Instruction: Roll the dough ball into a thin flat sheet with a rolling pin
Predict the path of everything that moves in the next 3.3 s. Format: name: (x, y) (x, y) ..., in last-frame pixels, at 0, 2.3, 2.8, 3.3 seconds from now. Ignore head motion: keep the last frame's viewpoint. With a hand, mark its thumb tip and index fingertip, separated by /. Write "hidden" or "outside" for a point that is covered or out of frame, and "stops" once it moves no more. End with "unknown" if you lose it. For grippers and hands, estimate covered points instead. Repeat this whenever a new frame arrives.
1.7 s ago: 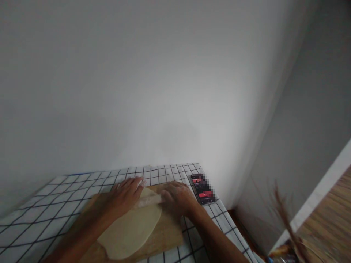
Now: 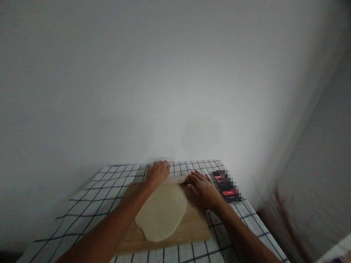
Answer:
wooden rolling pin: (172, 180) (163, 192) (167, 182) (166, 190)
left hand: (169, 165)/(167, 166) (166, 189)/(171, 181) (170, 164)/(167, 168) (168, 187)/(171, 179)
right hand: (190, 186)/(187, 177) (192, 179)/(189, 180) stops

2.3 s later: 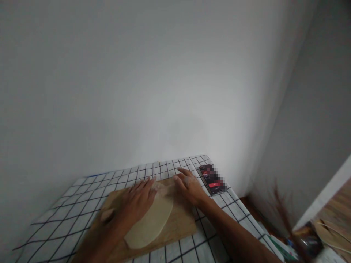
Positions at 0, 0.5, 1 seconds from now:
wooden rolling pin: (147, 197) (151, 185) (150, 195)
left hand: (151, 193)/(156, 184) (154, 166)/(152, 171) (153, 190)/(156, 182)
right hand: (176, 179)/(174, 180) (177, 178)/(172, 175) (177, 178)/(174, 173)

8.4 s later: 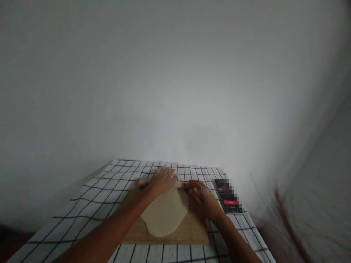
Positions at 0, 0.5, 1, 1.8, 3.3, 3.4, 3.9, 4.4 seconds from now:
wooden rolling pin: (171, 184) (166, 202) (186, 173) (189, 174) (198, 152) (192, 148) (180, 182) (181, 170)
flat dough sheet: (166, 210) (166, 210) (166, 210) (159, 209) (159, 190) (163, 181) (157, 204) (162, 205)
left hand: (175, 178)/(177, 174) (170, 218)/(174, 199) unknown
right hand: (192, 191)/(186, 188) (180, 208)/(178, 200) (194, 186)/(192, 185) (188, 188)/(189, 188) (188, 173)/(189, 170) (187, 168)/(188, 166) (178, 203)/(176, 202) (187, 186)/(186, 185)

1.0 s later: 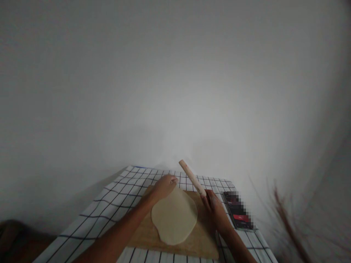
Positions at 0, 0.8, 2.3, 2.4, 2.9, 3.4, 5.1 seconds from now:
wooden rolling pin: (195, 183) (199, 183) (208, 162) (202, 158) (191, 189) (191, 179) (188, 176)
flat dough sheet: (174, 216) (172, 214) (172, 196) (175, 188) (169, 208) (172, 211) (170, 215)
right hand: (204, 196)/(201, 195) (197, 197)/(198, 197) (199, 182)/(199, 179) (197, 177)/(198, 176) (190, 210)/(188, 210) (196, 196)/(195, 195) (190, 196)/(192, 198)

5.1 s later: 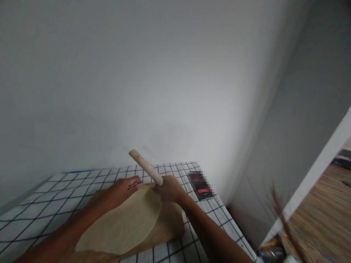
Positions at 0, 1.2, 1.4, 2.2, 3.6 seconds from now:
wooden rolling pin: (149, 169) (168, 167) (167, 168) (147, 233) (145, 207)
right hand: (154, 190)/(156, 191) (168, 181)/(171, 184) (168, 181)/(171, 185) (170, 232)/(170, 219) (169, 187)/(168, 184)

